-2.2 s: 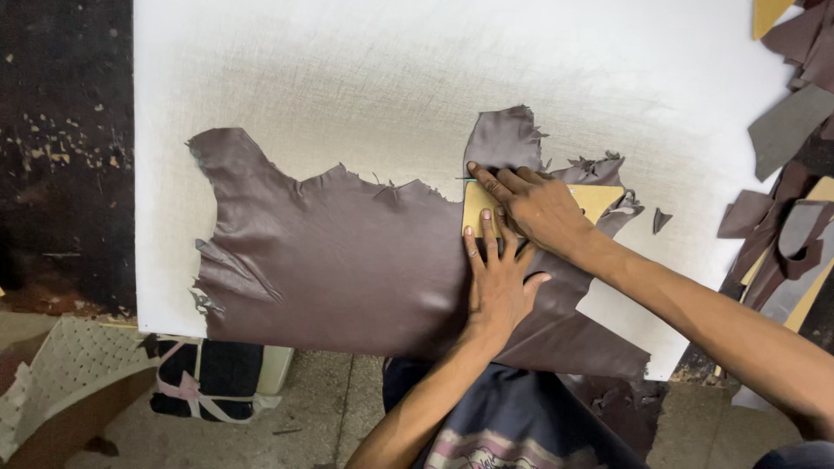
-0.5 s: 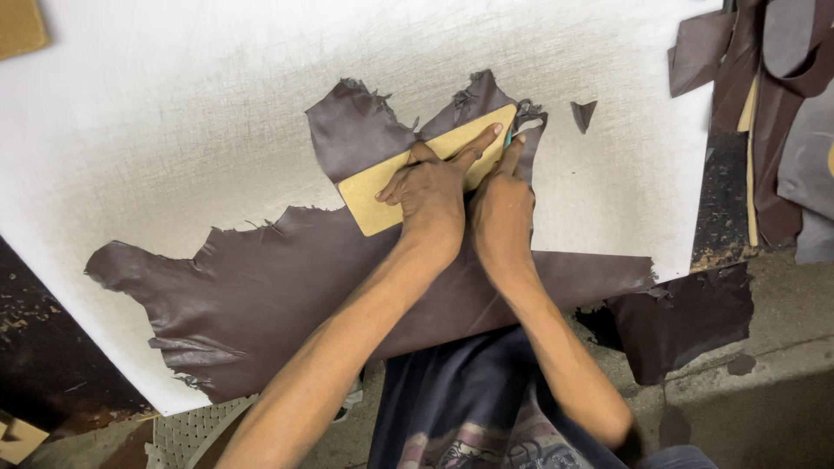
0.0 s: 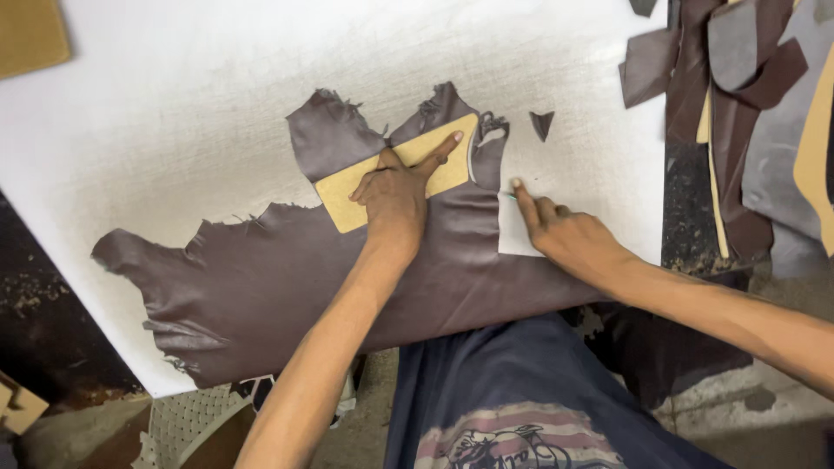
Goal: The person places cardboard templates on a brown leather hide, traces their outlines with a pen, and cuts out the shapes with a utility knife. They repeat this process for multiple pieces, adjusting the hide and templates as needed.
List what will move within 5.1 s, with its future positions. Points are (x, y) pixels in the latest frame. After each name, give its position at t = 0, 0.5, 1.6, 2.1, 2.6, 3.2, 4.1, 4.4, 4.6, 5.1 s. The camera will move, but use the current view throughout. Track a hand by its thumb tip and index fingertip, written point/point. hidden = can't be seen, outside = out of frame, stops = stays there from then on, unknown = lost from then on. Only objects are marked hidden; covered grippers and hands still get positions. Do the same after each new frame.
teal utility knife: (512, 194) (526, 259) (369, 251) (446, 215) (537, 174) outside (538, 148) (520, 148) (513, 162) outside
long notched cardboard template: (397, 173) (418, 185) (403, 188) (398, 184) (397, 184) (348, 275) (265, 356) stops
brown leather panel: hidden hidden hidden hidden hidden (442, 183) (442, 183) (438, 178) (430, 187) outside
ragged brown leather offcut: hidden hidden hidden hidden hidden (408, 141) (392, 136) (389, 134) (378, 136) (376, 150)
left hand: (392, 181)/(455, 127) (374, 191)/(448, 161) (405, 177)/(452, 149) (409, 172)/(444, 158) (411, 219)/(391, 150) (325, 266)/(293, 250) (373, 206)/(357, 184) (338, 183)/(321, 167) (331, 167)/(322, 165) (332, 196)/(325, 196)
right hand: (557, 219)/(519, 179) (559, 263)/(520, 253) (392, 298)/(379, 244) (432, 219)/(382, 208) (545, 195)/(532, 159) outside (505, 148)/(524, 163) (479, 174)/(509, 180) (501, 163)/(516, 170) outside

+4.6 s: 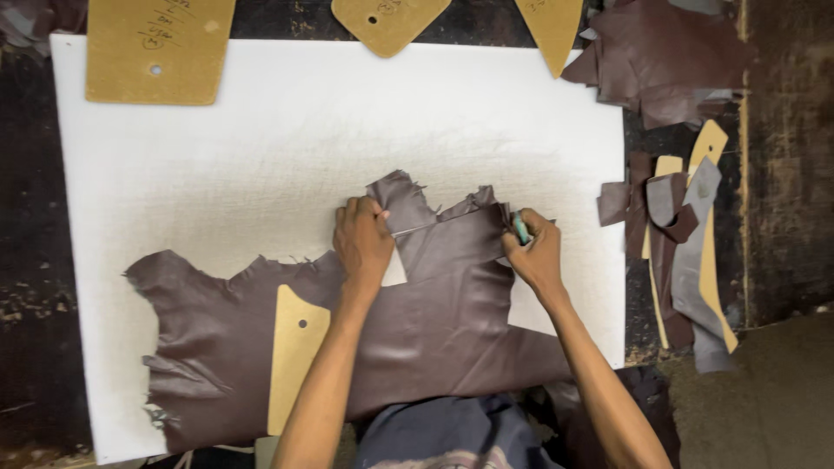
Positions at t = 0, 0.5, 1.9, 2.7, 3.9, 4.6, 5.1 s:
large brown leather hide: (371, 352) (371, 352) (371, 352) (394, 357) (350, 275) (370, 296) (346, 288)
teal utility knife: (520, 229) (739, 97) hidden (608, 351) (607, 324) (621, 331) (641, 330)
brown leather panel: (453, 245) (676, 49) hidden hidden hidden hidden hidden
left hand: (384, 216)/(379, 213) (377, 240)/(373, 238) outside (220, 346)/(214, 357) (175, 402)/(169, 429) (236, 362)/(197, 353) (572, 253)/(558, 208)
right hand: (511, 230)/(522, 234) (714, 74)/(731, 74) unknown

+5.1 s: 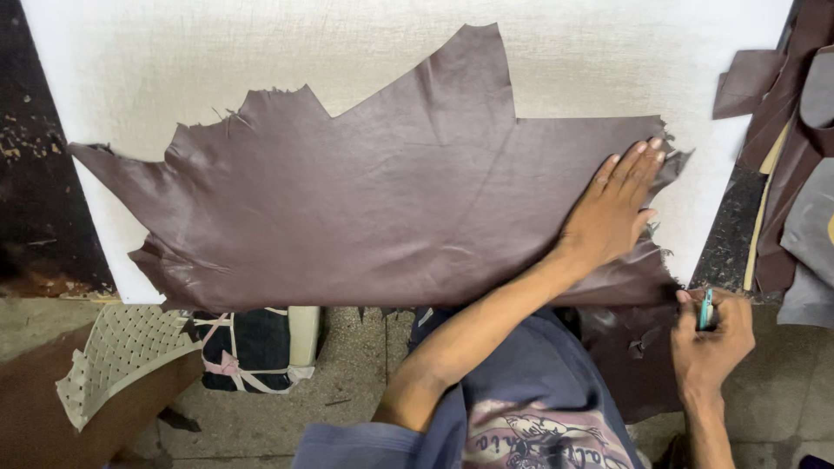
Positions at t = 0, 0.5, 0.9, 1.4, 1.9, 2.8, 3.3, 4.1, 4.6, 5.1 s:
large brown leather hide: (378, 202) (411, 205) (414, 206) (434, 239) (439, 236) (433, 259) stops
teal utility knife: (705, 310) (680, 240) (657, 215) (657, 333) (553, 247) (542, 247) (674, 297) (672, 273) (658, 285) (667, 267)
left hand: (653, 210)/(653, 150) (251, 185)/(200, 156) (153, 201)/(137, 200) (238, 160)/(222, 156) (234, 144)/(219, 157) (232, 182)/(189, 145) (551, 275)/(539, 225) (500, 44)/outside outside outside
right hand: (683, 295)/(692, 312) (647, 243)/(672, 247) (637, 231)/(643, 247) (627, 325)/(643, 334) (559, 238)/(570, 211) (549, 239)/(563, 212) (661, 278)/(665, 264) (651, 266)/(677, 245) (638, 275)/(658, 260) (644, 256)/(663, 242)

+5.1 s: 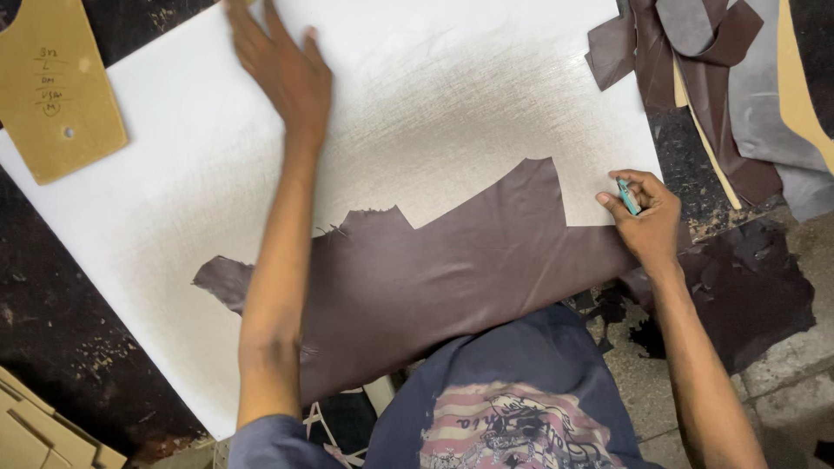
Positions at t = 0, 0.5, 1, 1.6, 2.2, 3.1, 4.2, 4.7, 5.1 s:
teal utility knife: (627, 197) outside (546, 54) (549, 149) (675, 269) (650, 235) (571, 219) (531, 172) (524, 220)
tapered triangular cardboard template: hidden hidden hidden (516, 63) (663, 150) (598, 130) (492, 173) (456, 144) (432, 25)
left hand: (313, 36)/outside (554, 217)/(524, 178) (358, 299)/(314, 295) (352, 297)/(327, 275) (472, 262)/(465, 233) (474, 267)/(456, 241) (324, 238)/(324, 226) unknown
right hand: (600, 196)/(612, 175) (515, 3)/outside (463, 60)/(470, 46) (518, 131)/(521, 112) (665, 239)/(672, 210) (627, 217)/(625, 185) (547, 205)/(545, 193) (505, 151)/(503, 144) (515, 187)/(503, 183)

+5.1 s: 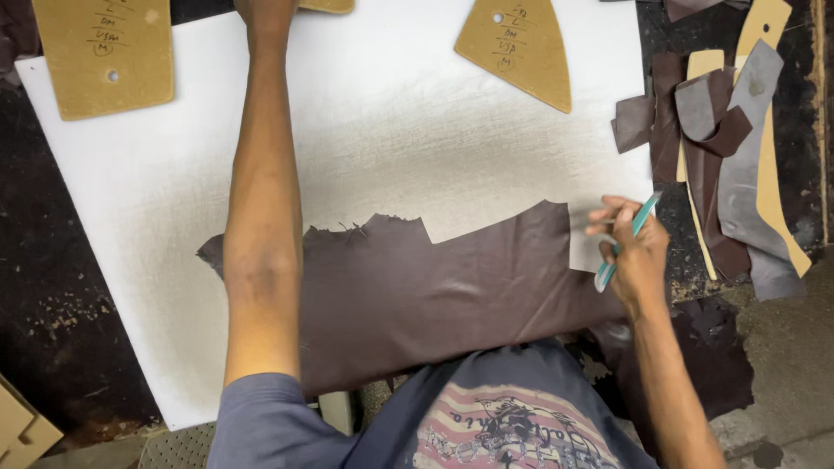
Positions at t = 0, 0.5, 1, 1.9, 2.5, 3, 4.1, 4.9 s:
large brown leather hide: (417, 300) (417, 300) (417, 300) (417, 300) (428, 269) (424, 261) (396, 270) (396, 270)
teal utility knife: (627, 240) (672, 320) (794, 324) (673, 316) (594, 163) (562, 164) (789, 238) (612, 268)
rounded rectangular cardboard template: hidden (625, 251) (760, 247) (608, 253) (540, 247) (540, 247) (741, 168) (548, 233)
right hand: (625, 206)/(606, 202) (660, 289)/(643, 283) (782, 298)/(775, 279) (652, 300)/(643, 284) (557, 188)/(588, 173) (549, 164)/(562, 168) (780, 204)/(758, 197) (591, 253)/(583, 246)

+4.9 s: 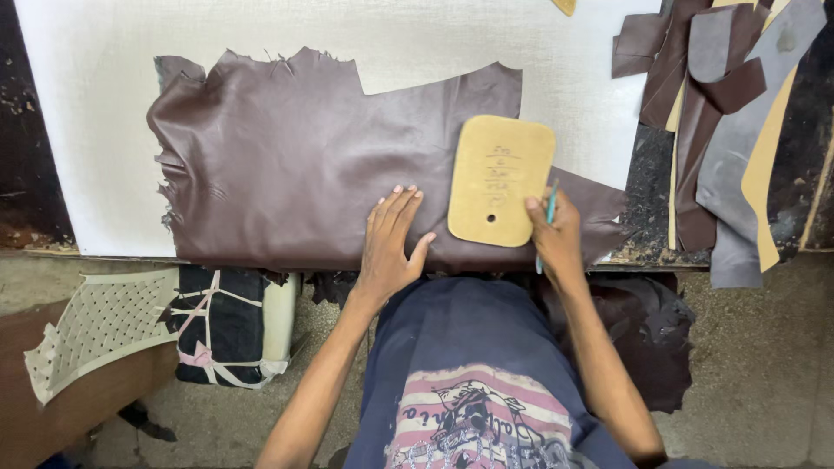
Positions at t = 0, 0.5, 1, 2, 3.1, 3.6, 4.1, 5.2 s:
teal utility knife: (547, 221) (518, 226) (529, 227) (413, 169) (428, 107) (485, 113) (525, 119) (509, 174)
rounded rectangular cardboard template: (500, 181) (462, 170) (462, 167) (470, 150) (464, 173) (464, 174) (462, 187) (459, 183)
short brown leather strip: hidden hidden hidden hidden (477, 93) (477, 93) (486, 115) hidden
left hand: (429, 235)/(418, 193) (430, 230)/(424, 190) (436, 228)/(427, 190) (496, 177)/(476, 162) (497, 186)/(470, 141) (500, 189)/(473, 145) (500, 195)/(473, 153) (471, 235)/(495, 153)
right hand: (529, 199)/(525, 194) (494, 230)/(502, 206) (508, 225)/(513, 214) (448, 125)/(398, 151) (476, 122)/(425, 86) (533, 142)/(488, 94) (552, 125)/(531, 98) (501, 207)/(524, 166)

